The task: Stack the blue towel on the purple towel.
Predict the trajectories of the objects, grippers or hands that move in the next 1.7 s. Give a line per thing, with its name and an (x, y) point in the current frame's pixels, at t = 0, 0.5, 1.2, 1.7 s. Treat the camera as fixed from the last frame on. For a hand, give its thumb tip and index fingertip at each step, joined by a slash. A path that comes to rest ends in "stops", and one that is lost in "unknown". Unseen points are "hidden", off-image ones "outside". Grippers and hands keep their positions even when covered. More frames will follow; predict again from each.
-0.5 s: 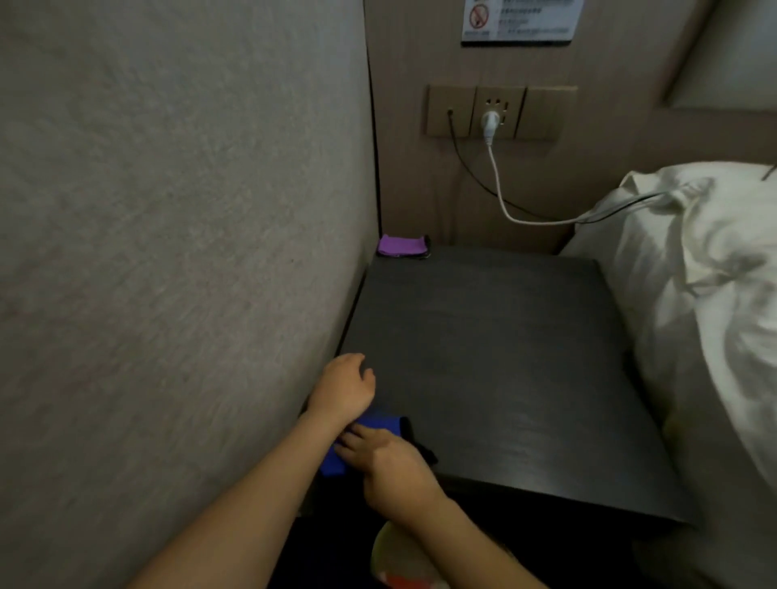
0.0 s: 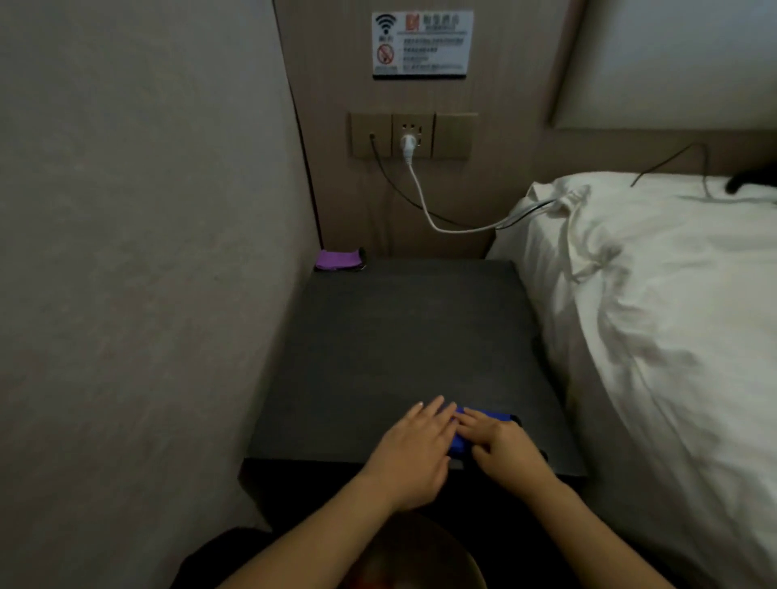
folded blue towel: (471, 431) (473, 402) (377, 295) (338, 278)
left hand: (448, 471)/(445, 450) (461, 410)/(460, 374) (365, 302)/(363, 279) (328, 287)/(326, 266)
right hand: (479, 446)/(445, 419) (471, 448)/(467, 440) (376, 303)/(367, 285) (337, 289)/(332, 273)

